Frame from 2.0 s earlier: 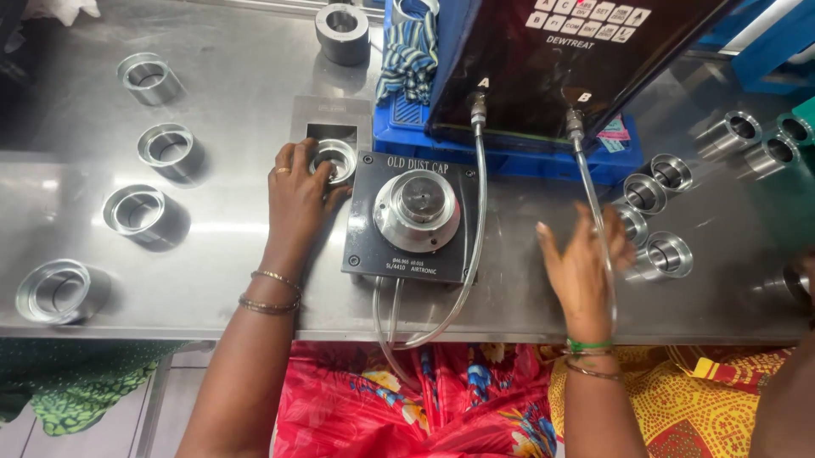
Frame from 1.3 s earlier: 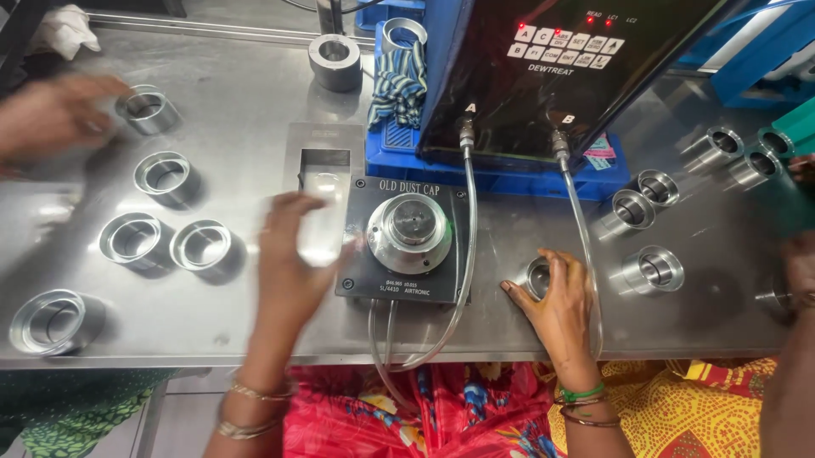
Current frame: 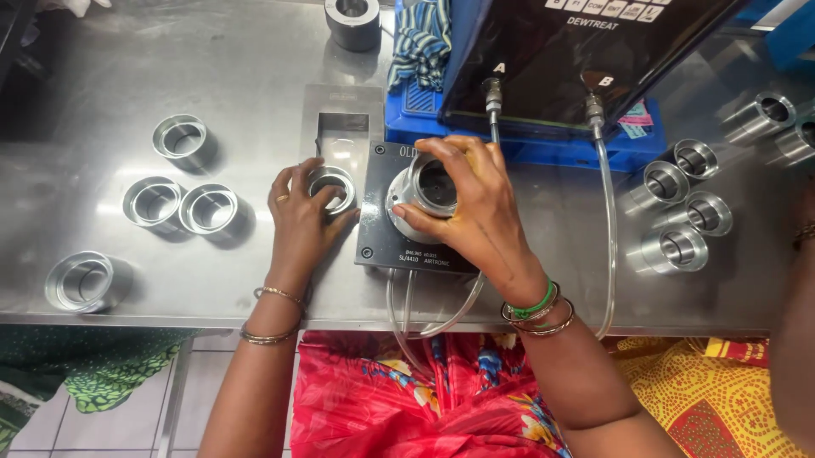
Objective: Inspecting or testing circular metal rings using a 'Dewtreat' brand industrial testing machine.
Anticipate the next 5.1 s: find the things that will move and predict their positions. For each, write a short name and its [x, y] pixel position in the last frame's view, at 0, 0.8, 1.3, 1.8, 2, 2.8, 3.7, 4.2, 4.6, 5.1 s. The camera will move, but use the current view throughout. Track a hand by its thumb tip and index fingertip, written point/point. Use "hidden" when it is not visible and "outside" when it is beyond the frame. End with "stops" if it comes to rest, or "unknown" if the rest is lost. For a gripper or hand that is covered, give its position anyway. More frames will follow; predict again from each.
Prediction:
shiny metal ring: [209, 210] [209, 210] [209, 210] [121, 219] [104, 208] stops
shiny metal ring: [330, 191] [339, 174] [321, 197] [192, 174] [136, 150] stops
shiny metal ring: [436, 184] [432, 197] [432, 197] [432, 197] [436, 193] [444, 181] [339, 153] [337, 145] [276, 214] [166, 205]
shiny metal ring: [676, 251] [676, 251] [598, 262] [598, 261] [600, 261] [599, 259] [544, 212] [432, 190] stops
shiny metal ring: [703, 215] [703, 215] [703, 215] [703, 215] [703, 215] [703, 215] [703, 215] [703, 215] [669, 235] [636, 258]
left hand: [357, 216]/[341, 198] [357, 214]/[341, 168] [347, 225]/[317, 200] [244, 197]/[216, 190] [460, 264]/[434, 182] [474, 221]/[449, 143] [357, 191]/[347, 171] [354, 181]/[339, 165] [311, 240]/[278, 210] [288, 205]/[260, 168]
right hand: [399, 210]/[421, 146] [634, 279]/[675, 268] [564, 278]/[617, 246] [563, 276]/[617, 247] [564, 274]/[619, 245] [564, 273]/[612, 242] [689, 212]/[662, 188] [702, 212]/[679, 194] [626, 252]/[646, 234] [598, 264]/[643, 236]

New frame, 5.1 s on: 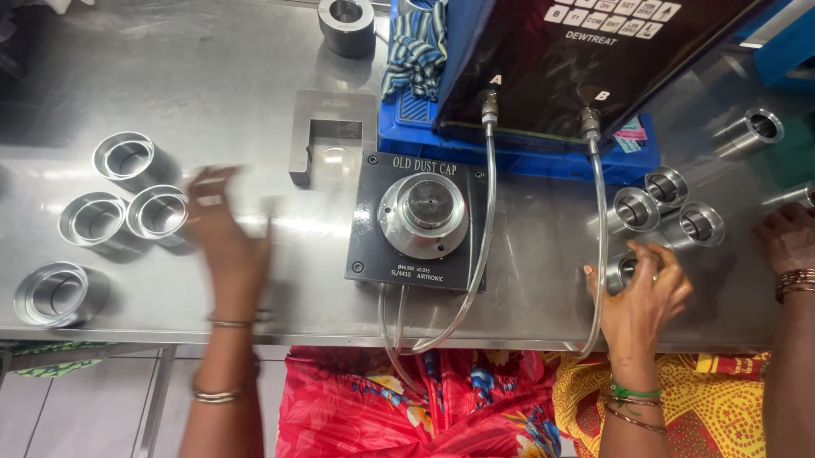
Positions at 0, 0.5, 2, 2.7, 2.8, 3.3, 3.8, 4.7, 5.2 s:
shiny metal ring: [428, 204] [431, 208] [334, 159] [262, 195] [236, 191] [220, 193] [199, 195] stops
shiny metal ring: [624, 271] [640, 271] [622, 271] [623, 245] [546, 235] [409, 200] [429, 200] [434, 206] [334, 159]
shiny metal ring: [633, 211] [633, 211] [633, 211] [633, 211] [633, 211] [633, 211] [633, 211] [598, 262] [588, 265]
left hand: [276, 213]/[247, 176] [447, 253]/[437, 169] [346, 194]/[340, 168] [292, 200]/[264, 189] [268, 194]/[237, 179] [260, 187]/[239, 170] [420, 237]/[388, 193] [461, 254]/[437, 172] [385, 189]/[341, 147]
right hand: [588, 273]/[631, 245] [603, 273]/[649, 246] [592, 273]/[636, 247] [582, 254]/[637, 205] [506, 256]/[556, 188] [386, 240]/[409, 166] [587, 252]/[621, 225] [555, 265]/[590, 243] [552, 266]/[586, 244]

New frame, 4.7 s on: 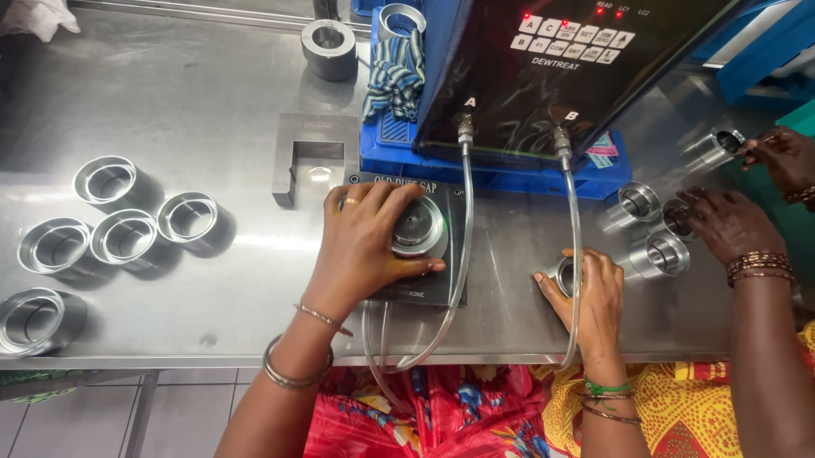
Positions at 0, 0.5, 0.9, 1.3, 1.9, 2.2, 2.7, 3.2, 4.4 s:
shiny metal ring: [414, 224] [317, 181] [306, 225] [313, 182] [299, 222] [236, 225] [183, 220] stops
shiny metal ring: [572, 275] [565, 276] [564, 276] [571, 278] [536, 234] [405, 215] [409, 221] [409, 221] [303, 224]
shiny metal ring: [634, 204] [634, 204] [634, 204] [634, 204] [634, 204] [634, 204] [601, 233] [575, 257] [556, 273]
left hand: [443, 270]/[417, 191] [368, 209]/[323, 169] [331, 249]/[314, 223] [330, 216]/[307, 184] [331, 238]/[300, 226] [273, 233]/[238, 233] [364, 237]/[332, 210] [408, 265]/[371, 190] [328, 245]/[298, 218]
right hand: [537, 277]/[569, 255] [534, 278]/[565, 255] [535, 280]/[565, 256] [533, 284]/[592, 250] [499, 252]/[552, 185] [376, 245]/[399, 171] [543, 232]/[566, 207] [552, 281]/[569, 263] [527, 292]/[571, 258]

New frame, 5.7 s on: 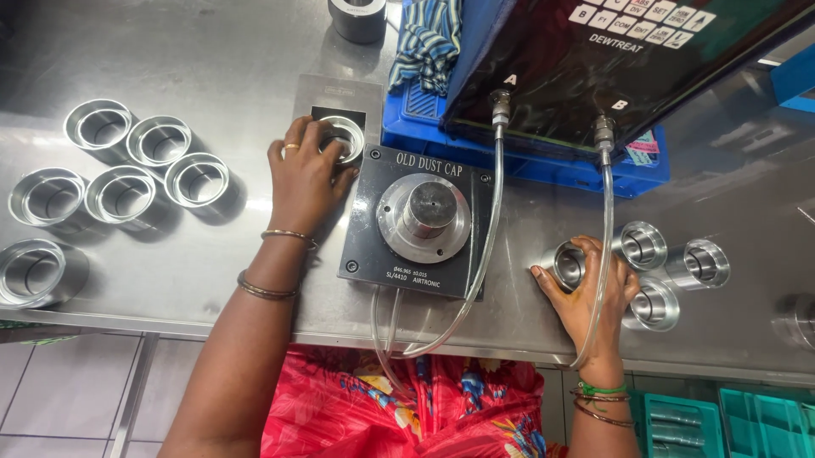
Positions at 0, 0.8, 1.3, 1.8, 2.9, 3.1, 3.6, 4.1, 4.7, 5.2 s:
shiny metal ring: [339, 139] [338, 139] [337, 138] [337, 139] [231, 161] [206, 141] [207, 142] [174, 126] stops
shiny metal ring: [568, 265] [567, 264] [567, 263] [567, 263] [662, 250] [585, 215] [423, 198] [433, 194] [447, 198] [437, 181]
shiny metal ring: [652, 305] [652, 305] [652, 305] [652, 305] [652, 305] [652, 305] [652, 305] [640, 288] [626, 281] [620, 283]
left hand: [355, 175]/[344, 155] [354, 177]/[341, 159] [353, 177]/[342, 159] [353, 177]/[341, 159] [271, 173]/[225, 152] [232, 172]/[204, 140] [248, 155]/[224, 142] [481, 244]/[448, 174] [457, 260]/[428, 167] [465, 224]/[431, 163]
right hand: [531, 274]/[572, 243] [534, 272]/[572, 242] [533, 272]/[572, 242] [533, 272]/[572, 242] [616, 256]/[664, 230] [545, 234]/[602, 181] [411, 233]/[447, 160] [625, 270]/[654, 257] [605, 264]/[631, 253] [597, 274]/[621, 254]

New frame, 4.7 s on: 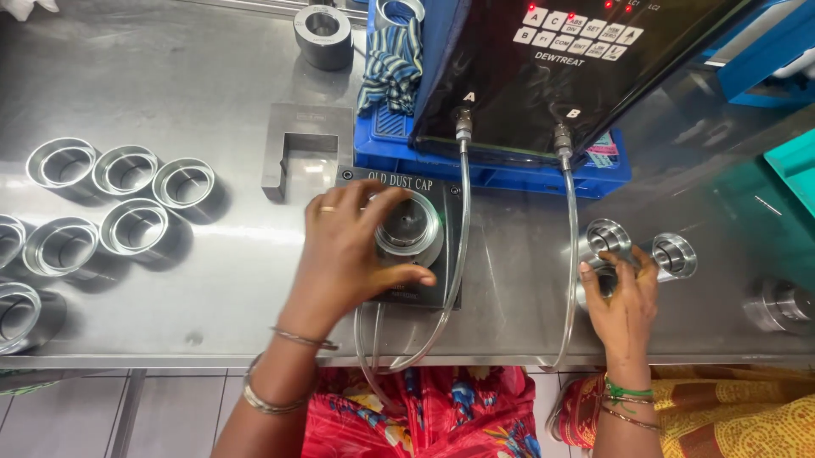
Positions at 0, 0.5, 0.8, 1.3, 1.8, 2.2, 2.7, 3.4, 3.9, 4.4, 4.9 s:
shiny metal ring: [407, 223] [399, 208] [267, 208] [296, 191] [301, 164] [270, 214] [214, 195] [180, 186] stops
shiny metal ring: [601, 282] [596, 285] [593, 283] [592, 286] [594, 286] [619, 292] [430, 226] [387, 223] [407, 223] [404, 226] [387, 192]
shiny metal ring: [605, 240] [605, 240] [605, 240] [605, 240] [605, 240] [605, 240] [605, 240] [605, 240] [597, 242] [591, 252] [589, 254]
left hand: [430, 277]/[396, 190] [435, 242]/[397, 187] [317, 224]/[277, 213] [317, 226]/[303, 204] [321, 200]/[302, 184] [308, 228]/[278, 223] [256, 203]/[222, 199] [248, 191]/[232, 188] [445, 257]/[411, 194] [410, 271]/[378, 195] [421, 233]/[380, 170]
right hand: [581, 268]/[605, 255] [575, 277]/[595, 256] [570, 277]/[594, 258] [568, 277]/[595, 261] [569, 278]/[598, 262] [589, 293]/[626, 267] [401, 246]/[434, 184] [372, 252]/[398, 187] [563, 271]/[595, 253] [562, 271]/[586, 263] [556, 270]/[607, 242]

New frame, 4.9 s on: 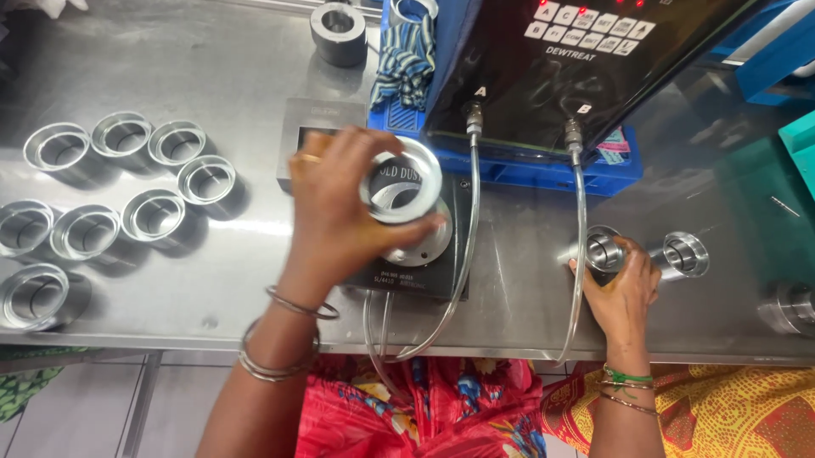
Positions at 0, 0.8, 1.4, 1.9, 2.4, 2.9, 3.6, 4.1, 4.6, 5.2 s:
shiny metal ring: [400, 181] [317, 184] [318, 159] [251, 240] [142, 221] stops
shiny metal ring: [601, 251] [620, 242] [413, 207] [409, 213] [409, 213] [411, 213] [290, 162] [319, 188] [321, 171] [319, 158]
shiny metal ring: [681, 254] [681, 254] [681, 254] [665, 257] [624, 279] [621, 280] [625, 278] [503, 224] [397, 203] [402, 205]
left hand: [432, 222]/[393, 159] [335, 218]/[314, 179] [337, 194]/[312, 165] [289, 261]/[253, 235] [263, 224]/[225, 204] [421, 264]/[409, 190] [335, 193]/[292, 151] [327, 222]/[313, 198] [317, 206]/[303, 180] [329, 200]/[310, 173]
right hand: [567, 267]/[619, 239] [591, 251]/[645, 235] [380, 240]/[420, 179] [630, 252]/[659, 241] [584, 282]/[640, 259] [581, 285]/[637, 262] [582, 281]/[646, 260] [465, 253]/[520, 184] [372, 235]/[400, 173] [373, 238]/[405, 163]

